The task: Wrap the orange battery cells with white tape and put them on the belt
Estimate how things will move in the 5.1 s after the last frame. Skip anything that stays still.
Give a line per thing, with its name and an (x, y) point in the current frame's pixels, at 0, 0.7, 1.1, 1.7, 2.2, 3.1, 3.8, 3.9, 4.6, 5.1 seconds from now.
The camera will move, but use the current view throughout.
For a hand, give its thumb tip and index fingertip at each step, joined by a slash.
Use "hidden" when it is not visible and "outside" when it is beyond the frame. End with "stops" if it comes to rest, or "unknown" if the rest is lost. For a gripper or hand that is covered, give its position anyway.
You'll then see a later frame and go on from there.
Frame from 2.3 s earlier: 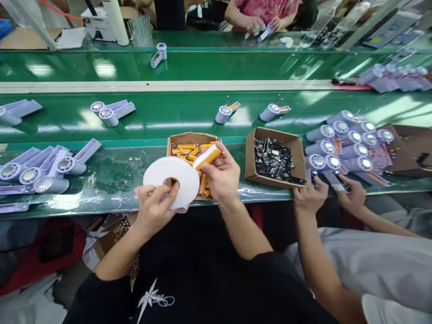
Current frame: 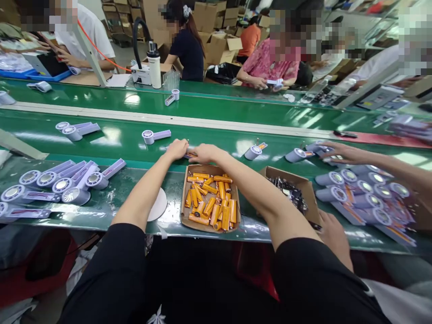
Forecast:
white tape roll: (157, 204) (144, 203) (173, 206) (184, 200) (192, 214) (157, 207) stops
orange battery cell: hidden (226, 185) (208, 212) (220, 210) (232, 201) (248, 199) (241, 200) (240, 201) (239, 204) (229, 199)
lavender handheld fan housing: (188, 154) (223, 156) stops
lavender handheld fan housing: (155, 136) (155, 136) (155, 136) (155, 136) (155, 136) (185, 137) (202, 139) (202, 139) (202, 139) (192, 139)
left hand: (189, 147)/(187, 147) (145, 221)/(147, 206) (159, 218)/(172, 212) (172, 214)/(191, 208) (195, 236)/(201, 219) (186, 143)/(183, 138) (226, 198)/(227, 198) (227, 199)/(227, 202) (176, 149)/(177, 147) (190, 146)/(188, 142)
right hand: (191, 160)/(189, 155) (209, 192)/(211, 182) (192, 218)/(194, 197) (205, 215)/(203, 198) (230, 195)/(230, 181) (240, 199)/(241, 187) (231, 202)/(235, 190) (230, 203)/(233, 191) (228, 206)/(231, 194) (226, 209)/(231, 196)

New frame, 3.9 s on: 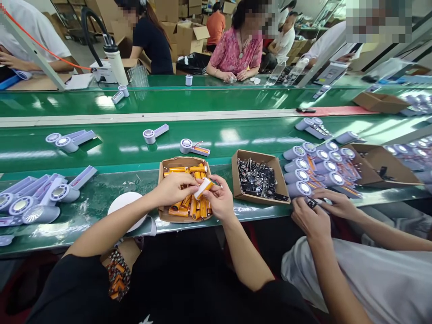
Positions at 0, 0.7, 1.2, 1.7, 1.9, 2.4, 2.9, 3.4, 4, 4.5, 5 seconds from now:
white tape roll: (126, 211) (126, 211) (126, 211) (126, 211) (126, 211) (126, 211) (126, 212) (117, 210) (96, 192) (109, 187) (106, 188)
orange battery cell: (204, 187) (202, 190) (191, 187) (175, 131) (176, 134) (178, 137) (183, 143) stops
lavender handheld fan housing: (155, 134) (155, 134) (160, 135) (162, 139) (164, 139) (164, 135) (172, 137) (172, 137) (172, 137) (184, 135) (185, 135)
left hand: (200, 188)/(201, 190) (150, 148)/(151, 145) (166, 143)/(163, 139) (168, 136)/(168, 136) (170, 136)/(170, 136) (171, 134)/(173, 136) (127, 222)/(133, 203) (125, 225)/(126, 211) (119, 202)/(110, 190) (127, 201)/(119, 192) (125, 198)/(118, 191)
right hand: (201, 191)/(206, 179) (200, 195)/(204, 182) (199, 197)/(203, 185) (175, 138)/(173, 130) (177, 141)/(174, 134) (172, 145)/(173, 142) (196, 175)/(190, 173) (172, 212)/(169, 208) (178, 166)/(178, 171) (182, 137)/(185, 135) (185, 131)/(189, 128)

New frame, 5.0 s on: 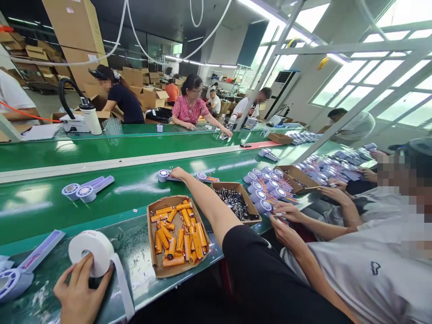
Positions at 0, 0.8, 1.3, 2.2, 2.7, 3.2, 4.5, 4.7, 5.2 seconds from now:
white tape roll: (91, 253) hidden outside (132, 247) (145, 235) (167, 277) (95, 271) stops
orange battery cell: hidden hidden hidden (167, 238) (205, 233) (227, 187) (207, 213) (187, 178) (172, 183)
lavender handheld fan housing: (168, 176) (211, 170) stops
lavender handheld fan housing: (95, 189) (95, 189) (95, 189) (95, 189) (95, 189) (95, 189) (158, 189) (159, 189) (164, 191)
left hand: (106, 261)/(97, 253) outside unknown
right hand: (167, 172)/(170, 169) outside (159, 220)/(159, 209) (162, 244)/(157, 234) (174, 237)/(169, 224) (209, 196)/(207, 190) (191, 220)/(191, 204) (177, 187)/(177, 175) (171, 190)/(166, 182)

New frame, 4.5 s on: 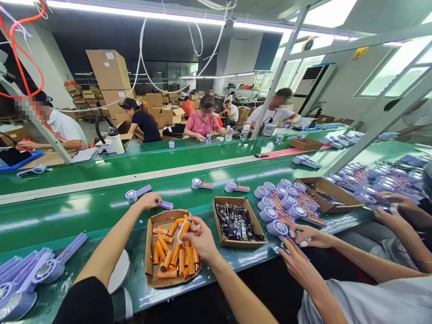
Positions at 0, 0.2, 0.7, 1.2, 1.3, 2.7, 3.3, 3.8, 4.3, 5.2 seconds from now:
white tape roll: (118, 270) (118, 270) (118, 270) (118, 270) (118, 270) (86, 256) (124, 253) (126, 253) (131, 253) (159, 298)
orange battery cell: (184, 229) (177, 195) (174, 198) (174, 203) (176, 203) (211, 194) stops
orange battery cell: hidden hidden hidden hidden hidden hidden hidden (165, 215) (159, 240) (204, 202)
lavender handheld fan housing: (161, 203) (163, 204) (169, 205) (171, 205) (172, 204) (204, 192) stops
left hand: (162, 207)/(161, 203) (163, 204)/(162, 200) (169, 200)/(167, 197) (173, 199)/(171, 196) (174, 199)/(172, 196) (94, 281)/(90, 261) (120, 275)/(130, 256) (121, 277)/(131, 258) (125, 274)/(139, 257) (170, 321)/(168, 287)
right hand: (180, 235)/(184, 219) (173, 202)/(174, 191) (173, 205)/(169, 197) (174, 209)/(172, 203) (172, 210)/(173, 205) (133, 321)/outside (162, 225)/(160, 225) (160, 216)/(157, 213) (159, 246)/(150, 240) (197, 208)/(202, 207)

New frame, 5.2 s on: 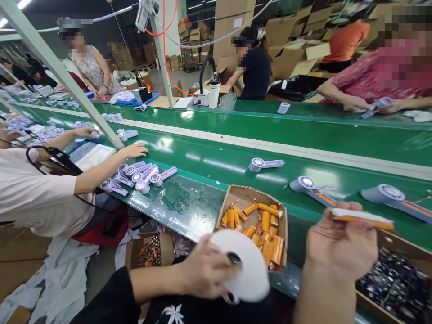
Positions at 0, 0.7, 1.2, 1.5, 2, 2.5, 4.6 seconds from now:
white tape roll: (236, 264) (189, 201) stops
orange battery cell: (362, 219) (295, 241) (292, 238) (288, 218) (270, 177) hidden hidden
lavender handheld fan housing: (265, 164) (290, 165) (262, 174) (253, 179) (255, 180) (258, 182) hidden
left hand: (229, 277)/(236, 255) (272, 176)/(273, 167) (252, 178)/(251, 172) (249, 180)/(247, 176) (255, 178)/(254, 173) (259, 178)/(257, 173) (285, 182)/(280, 176)
right hand: (336, 218)/(344, 220) (280, 240)/(285, 237) (275, 237)/(276, 227) (278, 215)/(283, 205) (264, 183)/(262, 172) (262, 187)/(257, 177) (270, 181)/(275, 179)

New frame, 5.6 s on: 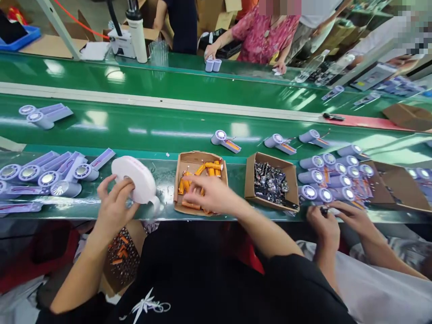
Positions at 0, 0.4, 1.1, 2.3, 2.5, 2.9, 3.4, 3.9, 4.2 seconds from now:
white tape roll: (134, 179) (108, 169) (161, 187) (183, 225) (129, 197) (141, 196) stops
orange battery cell: hidden hidden (197, 184) (259, 159) (225, 173) (216, 179) (210, 181) (212, 142) (193, 135)
lavender handheld fan housing: (95, 167) (95, 167) (95, 167) (95, 167) (95, 167) (133, 150) (168, 134) (180, 140) (185, 142)
left hand: (136, 197)/(137, 185) (132, 190)/(122, 176) (149, 198)/(163, 191) (177, 231)/(186, 220) (144, 207)/(142, 192) unknown
right hand: (183, 190)/(178, 179) (165, 228)/(166, 219) (196, 188)/(198, 178) (244, 162)/(256, 152) (224, 176)/(234, 163) (212, 184)/(215, 170) (204, 186)/(207, 171) (207, 146)/(212, 136) (189, 138)/(189, 131)

